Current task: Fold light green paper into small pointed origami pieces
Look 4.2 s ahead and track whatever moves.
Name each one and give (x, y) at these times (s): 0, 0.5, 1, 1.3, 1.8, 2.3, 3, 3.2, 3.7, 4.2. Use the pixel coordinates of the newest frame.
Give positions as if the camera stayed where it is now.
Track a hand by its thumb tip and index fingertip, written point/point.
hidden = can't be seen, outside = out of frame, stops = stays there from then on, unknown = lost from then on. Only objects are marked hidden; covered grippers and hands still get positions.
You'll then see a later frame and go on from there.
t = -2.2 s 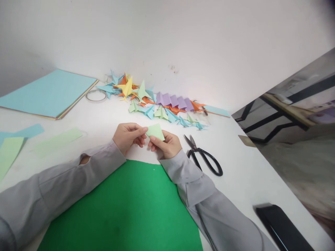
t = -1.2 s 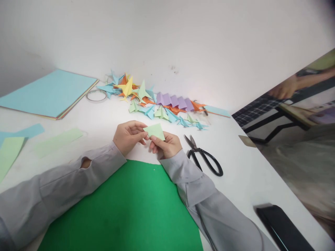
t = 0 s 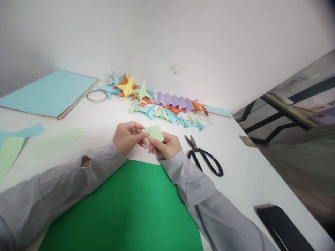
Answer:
small folded light green paper: (154, 132) (154, 134) (154, 133) (155, 134) (153, 132) (152, 133) (152, 136) (152, 136) (150, 137) (151, 138)
left hand: (154, 134)/(146, 131) (151, 130)/(145, 134) (155, 137)/(148, 134) (153, 134)/(147, 137) (150, 129)/(145, 129) (142, 119)/(144, 124) (149, 129)/(147, 129) (153, 135)/(148, 130) (150, 132)/(147, 133) (149, 132)/(146, 134)
right hand: (148, 138)/(151, 142) (148, 138)/(151, 146) (148, 139)/(151, 142) (149, 139)/(151, 144) (149, 139)/(149, 144) (146, 140)/(148, 146) (153, 135)/(159, 135) (154, 134)/(159, 132) (152, 137)/(150, 128) (151, 138)/(149, 130)

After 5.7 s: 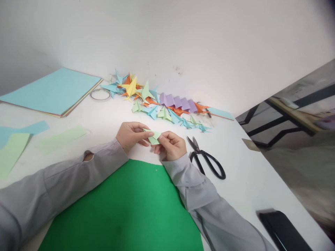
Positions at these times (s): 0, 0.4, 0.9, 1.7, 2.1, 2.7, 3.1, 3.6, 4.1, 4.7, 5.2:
small folded light green paper: (154, 137) (154, 138) (154, 140) (154, 138) (148, 142) (149, 143) stops
right hand: (158, 135)/(158, 138) (155, 136)/(157, 138) (156, 135)/(156, 139) (156, 134)/(156, 137) (150, 140)/(149, 146) (151, 138)/(149, 145) (151, 137)/(149, 145) (151, 138)/(149, 145) (152, 137)/(149, 144) stops

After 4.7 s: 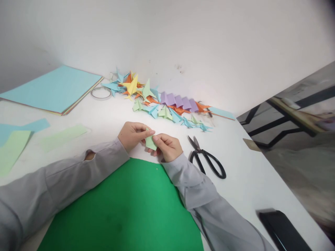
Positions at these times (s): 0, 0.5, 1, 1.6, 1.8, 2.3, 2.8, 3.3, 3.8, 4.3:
left hand: (156, 132)/(153, 135) (155, 132)/(153, 135) (156, 134)/(152, 136) (156, 134)/(153, 135) (155, 134)/(153, 135) (157, 130)/(152, 136) (154, 126)/(151, 137) (157, 134)/(152, 139) (157, 136)/(148, 142) (154, 135)/(148, 140)
right hand: (153, 136)/(149, 143) (153, 134)/(150, 145) (150, 137)/(150, 145) (149, 138)/(150, 144) (150, 138)/(151, 143) (151, 137)/(151, 143) (152, 137)/(151, 142) (154, 137)/(152, 144) (153, 139)/(152, 146) (152, 138)/(159, 153)

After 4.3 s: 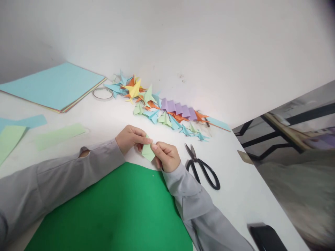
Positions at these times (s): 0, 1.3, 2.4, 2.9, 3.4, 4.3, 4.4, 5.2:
small folded light green paper: (148, 151) (143, 148) (154, 138) stops
left hand: (153, 141)/(146, 145) (153, 136)/(149, 145) (153, 132)/(154, 133) (154, 139)/(155, 139) (151, 140)/(152, 142) (151, 139)/(151, 140) stops
right hand: (151, 144)/(157, 159) (143, 147)/(146, 162) (158, 138)/(157, 137) (157, 141)/(155, 138) (156, 143)/(153, 139) stops

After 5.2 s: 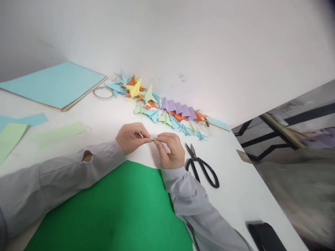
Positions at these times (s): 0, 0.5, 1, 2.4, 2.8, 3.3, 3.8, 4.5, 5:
small folded light green paper: (153, 139) (153, 139) (157, 139) (152, 147) (154, 145) (147, 146) (148, 144) (153, 136) (148, 134)
left hand: (153, 139)/(150, 139) (153, 140)/(149, 142) (153, 138)/(154, 140) (154, 143)/(144, 142) (156, 137)/(148, 139) (155, 140)/(148, 141) (155, 133)/(146, 140) (153, 134)/(149, 132) (149, 129)/(148, 126)
right hand: (157, 142)/(154, 140) (157, 142)/(154, 141) (158, 140)/(155, 139) (153, 142)/(157, 149) (158, 138)/(162, 147) (146, 146)/(151, 153) (148, 144)/(149, 151) (152, 134)/(152, 131) (153, 129)/(151, 128)

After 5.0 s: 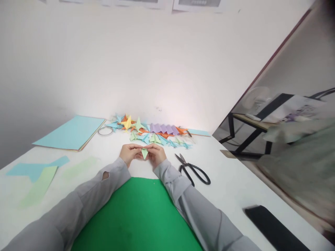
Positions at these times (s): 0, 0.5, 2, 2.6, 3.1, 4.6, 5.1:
left hand: (144, 149)/(143, 148) (148, 155)/(144, 149) (146, 149)/(143, 154) (146, 156)/(143, 156) (148, 163)/(144, 153) (142, 161)/(146, 154) (143, 158)/(145, 150)
right hand: (147, 148)/(145, 148) (146, 150)/(146, 146) (144, 151)/(145, 155) (149, 152)/(149, 151) (147, 155)/(146, 153) (149, 155)/(149, 153) (147, 153)/(148, 158)

